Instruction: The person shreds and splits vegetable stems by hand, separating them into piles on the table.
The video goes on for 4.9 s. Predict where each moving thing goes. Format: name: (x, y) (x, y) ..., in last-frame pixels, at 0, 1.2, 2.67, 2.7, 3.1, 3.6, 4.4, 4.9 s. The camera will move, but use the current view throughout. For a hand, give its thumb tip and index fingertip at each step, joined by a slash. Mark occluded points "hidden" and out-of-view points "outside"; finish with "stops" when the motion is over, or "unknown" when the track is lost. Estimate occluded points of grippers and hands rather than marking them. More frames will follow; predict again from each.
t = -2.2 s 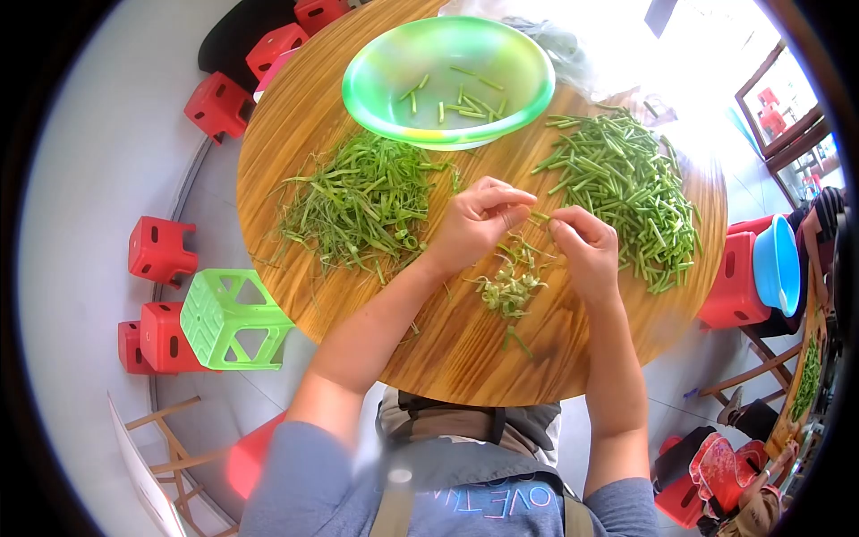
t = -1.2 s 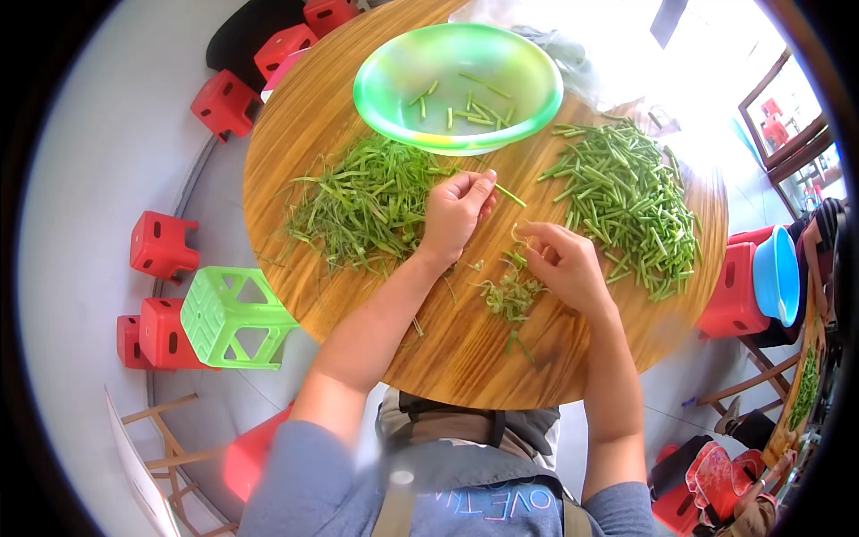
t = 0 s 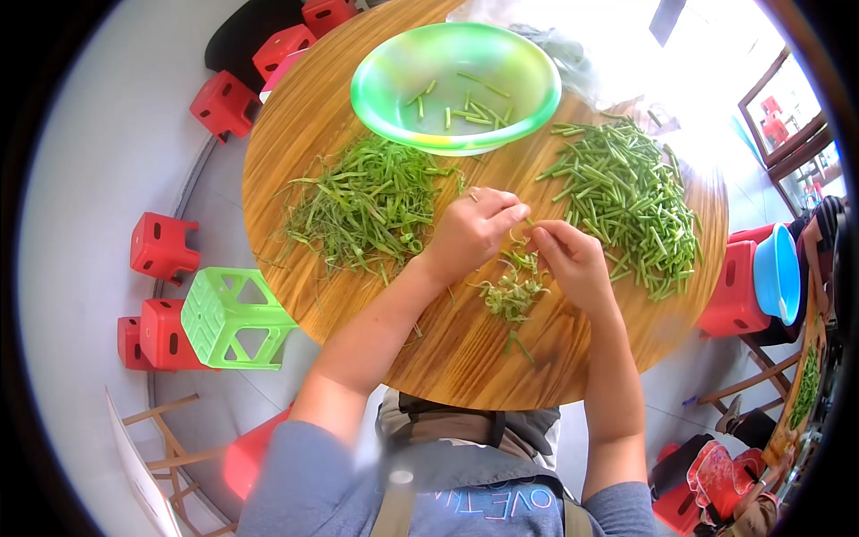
short green vegetable stem: (525, 220) (535, 215) (532, 227) (532, 227) (535, 233) (533, 229) (523, 217) (503, 188)
left hand: (510, 220)/(523, 209) (524, 229)/(533, 216) (515, 230)/(530, 217) (515, 229)/(530, 216) (516, 238)/(528, 221) (516, 235)/(529, 220) (508, 190)/(517, 202) (479, 168)/(490, 170)
right hand: (537, 233)/(531, 231) (543, 229)/(543, 220) (541, 232)/(536, 233) (541, 232)/(535, 233) (540, 236)/(530, 238) (542, 233)/(534, 235) (544, 238)/(538, 234) (532, 254)/(529, 251)

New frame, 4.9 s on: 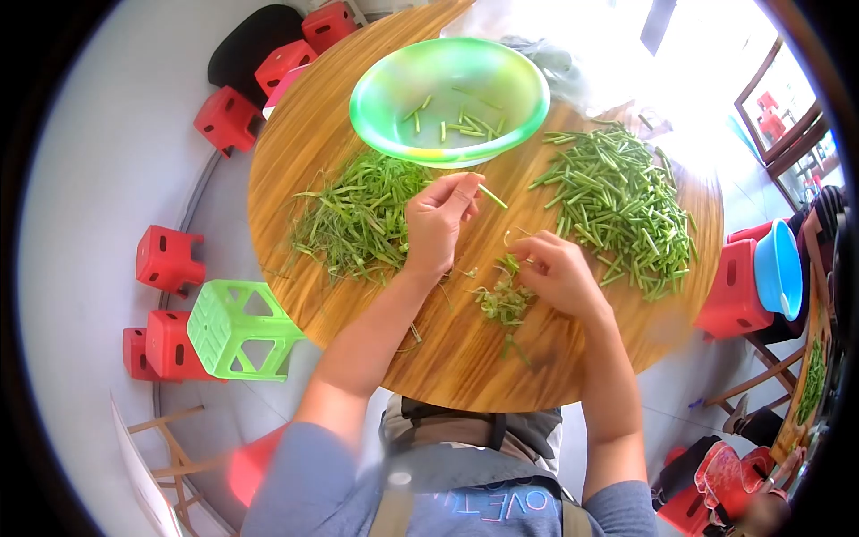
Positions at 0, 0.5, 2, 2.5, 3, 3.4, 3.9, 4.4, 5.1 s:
short green vegetable stem: (493, 196) (439, 92) hidden hidden hidden hidden hidden hidden hidden
short green vegetable stem: hidden hidden (557, 208) (525, 230) (527, 242) (533, 234) (507, 208) (516, 205) (530, 229)
left hand: (469, 178)/(480, 180) (426, 84)/(417, 75) (557, 192)/(559, 181) (514, 231)/(520, 222) (519, 245)/(524, 237) (520, 237)/(529, 233) (493, 197)/(506, 195) (504, 206)/(515, 205) (516, 228)/(525, 224)
right hand: (523, 258)/(520, 256) (526, 260)/(519, 249) (558, 215)/(558, 207) (538, 234)/(530, 237) (536, 240)/(529, 245) (543, 236)/(534, 238) (539, 240)/(537, 241) (532, 234)/(529, 236) (543, 231)/(531, 235)

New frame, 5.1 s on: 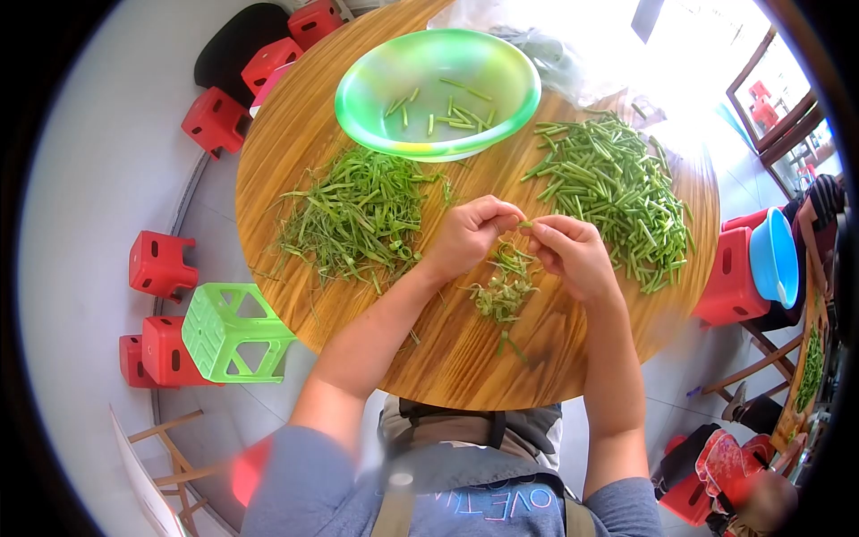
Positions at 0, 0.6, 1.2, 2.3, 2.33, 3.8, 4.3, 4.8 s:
short green vegetable stem: (525, 223) (529, 222) (530, 223) (522, 222) (522, 224) (511, 228) (505, 219) (504, 213)
left hand: (510, 222)/(519, 218) (515, 222)/(524, 218) (515, 222)/(524, 219) (518, 216)/(526, 215) (513, 212)/(521, 213) (507, 205)/(514, 225) (496, 199)/(505, 216) (496, 200)/(500, 198)
right hand: (538, 224)/(526, 229) (542, 223)/(533, 229) (542, 223)/(534, 230) (532, 233)/(531, 225) (532, 232)/(531, 226) (525, 238)/(522, 230) (518, 240)/(519, 224) (521, 233)/(522, 222)

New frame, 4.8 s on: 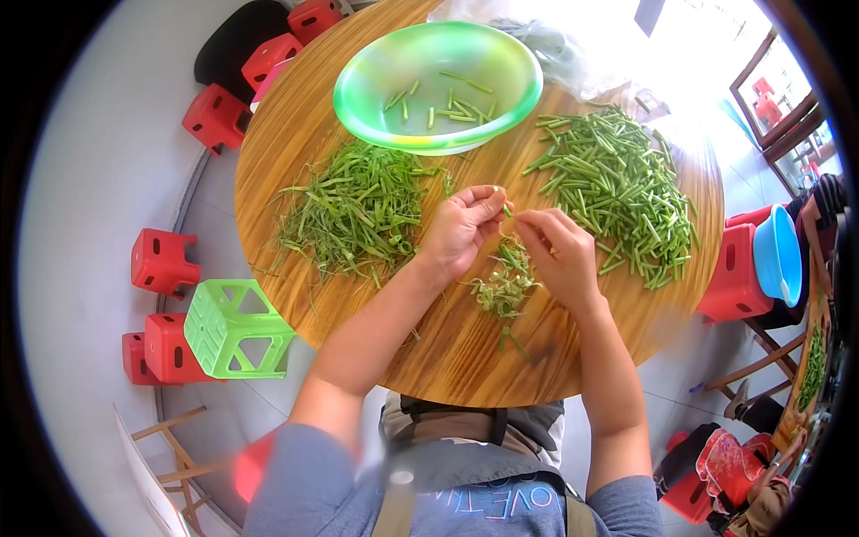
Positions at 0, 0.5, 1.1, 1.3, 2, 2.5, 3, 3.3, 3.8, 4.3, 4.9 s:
short green vegetable stem: (505, 207) (509, 213) (514, 218) (515, 218) (523, 213) (508, 201) (511, 205) (512, 208) (516, 215) (519, 217) (479, 176)
left hand: (497, 194)/(501, 192) (510, 204)/(506, 202) (512, 211)/(514, 208) (515, 210)/(518, 207) (516, 217)/(523, 217) (498, 203)/(511, 200) (505, 205)/(507, 202) (507, 210)/(507, 207) (514, 215)/(514, 215) (509, 218)/(515, 215) (469, 175)/(473, 171)
right hand: (523, 227)/(523, 216) (518, 238)/(519, 231) (521, 242)/(523, 238) (521, 241)/(522, 236) (525, 230)/(525, 226) (541, 224)/(542, 215) (523, 231)/(525, 221) (522, 234)/(524, 227) (523, 236)/(524, 232) (566, 209)/(568, 204) (532, 229)/(532, 219)

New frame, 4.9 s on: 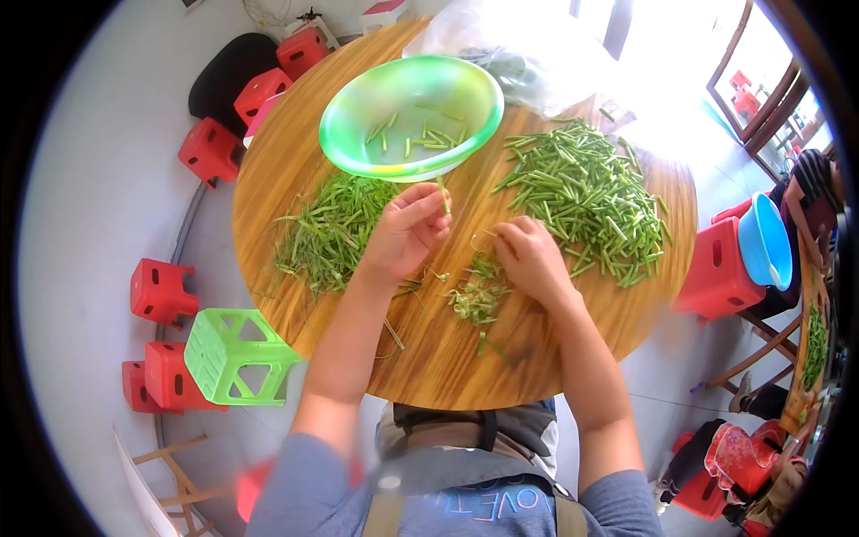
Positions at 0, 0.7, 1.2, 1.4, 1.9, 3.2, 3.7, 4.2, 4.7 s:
short green vegetable stem: hidden hidden hidden hidden (536, 185) (488, 221) (491, 224) (500, 211) (493, 213)
left hand: (433, 195)/(437, 191) (487, 141)/(485, 124) (531, 169)/(517, 169) (528, 161)/(518, 159) (518, 172)/(517, 167) (483, 206)/(487, 201) (487, 208)/(492, 205) (491, 213)/(492, 200) (470, 198)/(487, 206)
right hand: (498, 239)/(498, 231) (542, 214)/(541, 217) (550, 204)/(552, 193) (548, 205)/(551, 191) (548, 202)/(550, 188) (494, 230)/(495, 222) (498, 232)/(498, 225) (512, 223)/(512, 221) (508, 228)/(507, 225)

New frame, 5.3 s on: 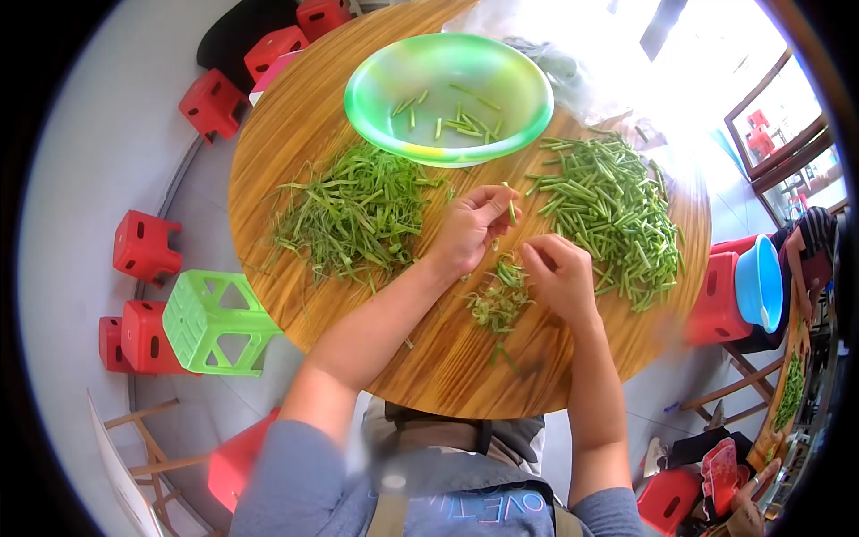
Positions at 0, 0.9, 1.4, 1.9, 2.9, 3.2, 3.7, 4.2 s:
short green vegetable stem: (510, 203) (534, 227) (522, 226) (525, 229) (537, 211) (519, 195) (540, 225) (536, 234)
left hand: (502, 192)/(514, 195) (520, 210)/(528, 205) (515, 204)/(517, 196) (520, 208)/(522, 199) (517, 212)/(533, 204) (505, 197)/(525, 192) (527, 220)/(539, 234) (528, 224)/(539, 231)
right hand: (526, 250)/(528, 242) (541, 238)/(545, 227) (535, 243)/(536, 233) (537, 246)/(539, 239) (588, 223)/(582, 220) (571, 229)/(568, 236) (564, 222)/(559, 215) (554, 230)/(551, 222)

